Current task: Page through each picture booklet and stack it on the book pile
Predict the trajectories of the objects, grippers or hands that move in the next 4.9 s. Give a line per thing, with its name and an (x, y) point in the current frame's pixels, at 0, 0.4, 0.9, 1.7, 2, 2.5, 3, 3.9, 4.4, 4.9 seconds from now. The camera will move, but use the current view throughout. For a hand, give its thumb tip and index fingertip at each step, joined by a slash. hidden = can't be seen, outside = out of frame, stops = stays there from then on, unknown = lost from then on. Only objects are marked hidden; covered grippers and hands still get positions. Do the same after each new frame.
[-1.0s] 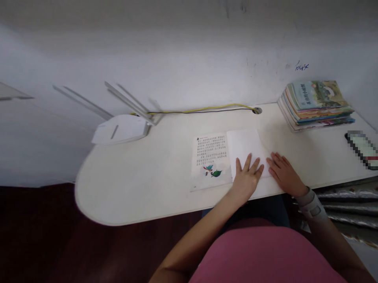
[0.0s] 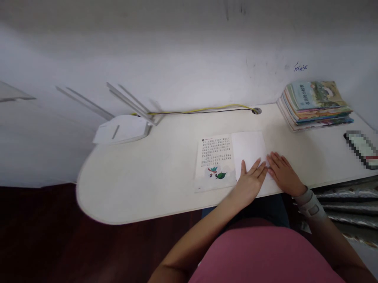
yellow picture booklet: (234, 160) (234, 160) (234, 161) (236, 160) (237, 161) (235, 160) (238, 159) (240, 159) stops
left hand: (262, 179)/(268, 169) (217, 165)/(213, 151) (203, 172)/(192, 157) (206, 172)/(202, 159) (215, 169)/(206, 154) (214, 171)/(207, 158) (215, 171)/(206, 158) (216, 169)/(208, 156) (215, 171)/(207, 158) (218, 172)/(212, 159)
right hand: (268, 170)/(266, 158) (263, 174)/(259, 161) (248, 182)/(246, 169) (252, 180)/(249, 168) (252, 179)/(250, 168) (241, 185)/(237, 170) (243, 183)/(239, 169) (243, 182)/(241, 169) stops

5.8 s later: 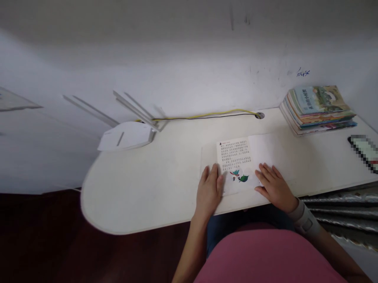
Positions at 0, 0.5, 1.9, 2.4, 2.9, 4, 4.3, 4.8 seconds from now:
yellow picture booklet: (252, 164) (255, 163) (268, 158) (268, 158) (268, 157) (258, 159) stops
clear plastic book cover: (247, 164) (251, 164) (241, 162) (237, 165) stops
left hand: (221, 177)/(218, 165) (209, 177)/(200, 171) (201, 173)/(202, 174) (265, 186)/(253, 167) (263, 184)/(254, 166) (240, 180)/(228, 163) stops
right hand: (257, 186)/(255, 173) (259, 185)/(258, 171) (286, 165)/(282, 153) (288, 161)/(287, 153) (281, 152)/(274, 137) (232, 156)/(226, 146) (242, 141)/(244, 127) (241, 143)/(240, 135)

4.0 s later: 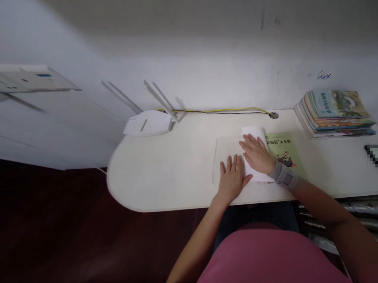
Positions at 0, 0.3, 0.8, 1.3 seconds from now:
right hand: (246, 151)/(240, 141) (255, 138)/(258, 124) (254, 140)/(254, 132) (254, 142)/(253, 134)

